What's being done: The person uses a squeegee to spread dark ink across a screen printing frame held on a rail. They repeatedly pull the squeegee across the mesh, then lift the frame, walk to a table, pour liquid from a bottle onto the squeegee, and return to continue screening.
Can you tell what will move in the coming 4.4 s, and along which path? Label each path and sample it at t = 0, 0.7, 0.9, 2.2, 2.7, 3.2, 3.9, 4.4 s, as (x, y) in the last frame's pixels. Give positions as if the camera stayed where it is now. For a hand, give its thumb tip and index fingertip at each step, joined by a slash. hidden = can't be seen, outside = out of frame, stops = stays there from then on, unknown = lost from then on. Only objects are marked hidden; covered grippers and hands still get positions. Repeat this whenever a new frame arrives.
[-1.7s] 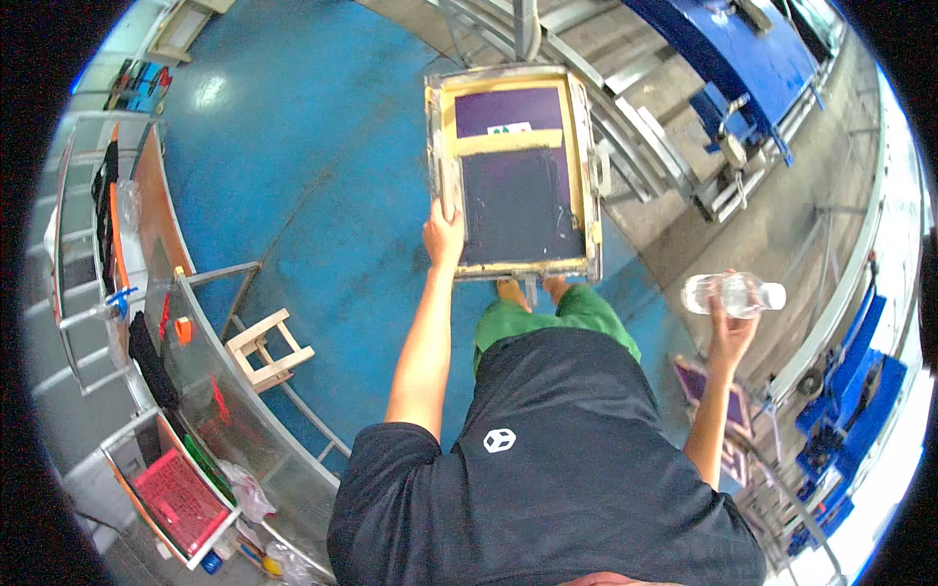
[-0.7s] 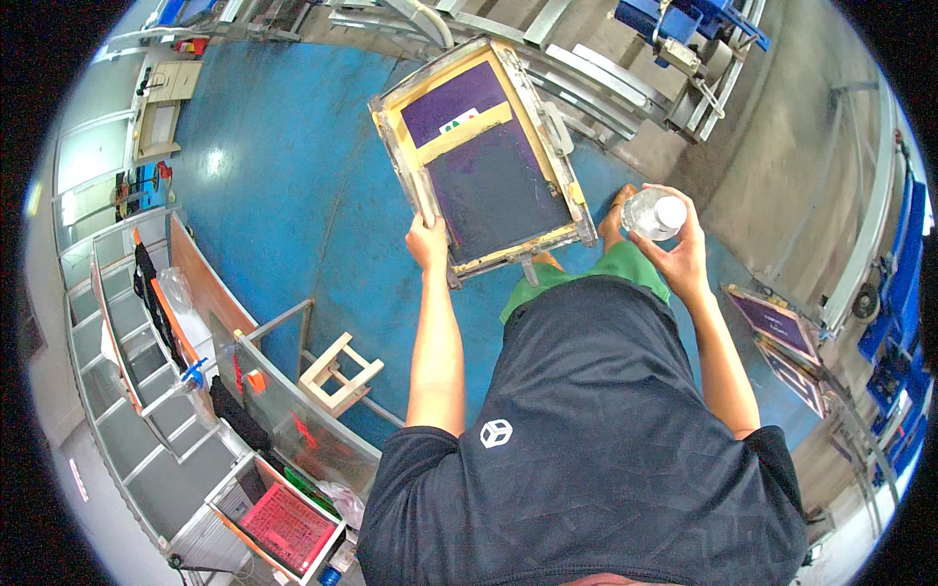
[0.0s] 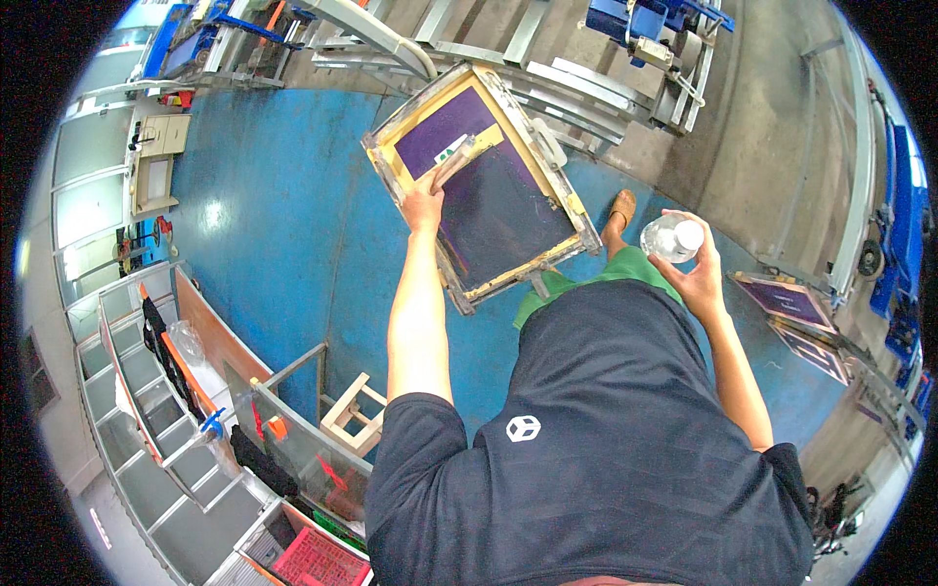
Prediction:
wooden-handled squeegee: (451, 163) (447, 243) (502, 216) (452, 254) (506, 217) (442, 257) (463, 247) (520, 211)
clear plastic bottle: (671, 237) (644, 212) (610, 218) (595, 207) (600, 204) (585, 205) (622, 120) outside
left hand: (441, 192)/(435, 167) (459, 255)/(449, 255) (508, 229)/(498, 223) (464, 260)/(455, 260) (514, 227)/(508, 224) (455, 264)/(446, 265) (479, 252)/(474, 253) (531, 222)/(521, 217)
right hand: (654, 257)/(674, 212) (634, 234)/(648, 183) (620, 237)/(606, 187) (593, 208)/(579, 199) (607, 203)/(580, 191) (576, 206)/(567, 200) (623, 130)/(642, 85) outside

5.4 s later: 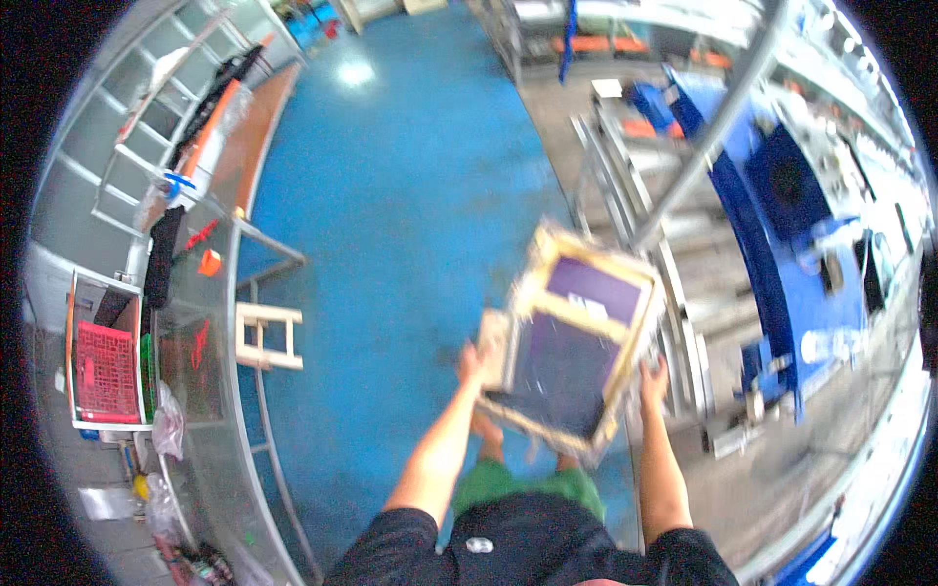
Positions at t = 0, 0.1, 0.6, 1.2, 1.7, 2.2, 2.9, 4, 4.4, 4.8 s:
screen printing frame with purple mesh: (573, 343) (594, 346) (472, 264) (353, 183) (334, 127) (359, 82) (371, 37) outside outside outside
wooden-handled squeegee: (495, 349) (529, 355) (395, 290) (315, 242) (307, 174) (320, 114) (340, 61) outside outside outside
left hand: (497, 344)/(484, 342) (504, 346)/(506, 354) (380, 283)/(389, 293) (300, 241)/(313, 252) (293, 174)/(304, 185) (310, 110)/(317, 121) (336, 55)/(338, 66) outside/(408, 1) unknown
right hand: (640, 362)/(662, 352) (655, 364)/(662, 360) (562, 281)/(565, 275) (400, 142)/(403, 135) (370, 91)/(369, 93) (392, 61)/(392, 63) (398, 18)/(398, 20) outside outside outside

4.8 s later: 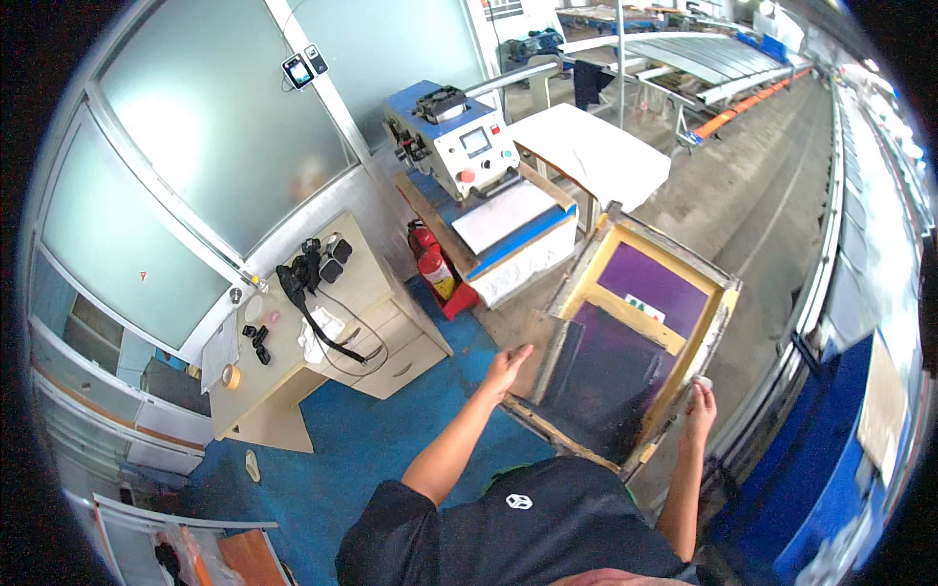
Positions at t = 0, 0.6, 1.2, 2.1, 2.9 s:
screen printing frame with purple mesh: (621, 343) (692, 251) (760, 213) (864, 322) (860, 310)
wooden-handled squeegee: (538, 356) (631, 249) (701, 193) (855, 279) (853, 268)
left hand: (529, 347)/(528, 349) (628, 237)/(620, 251) (700, 174)/(688, 186) (859, 266)/(852, 280) (851, 264)/(850, 263)
right hand: (696, 386)/(695, 379) (748, 282)/(747, 280) (793, 238)/(794, 238) (867, 382)/(864, 390) (859, 367)/(858, 372)

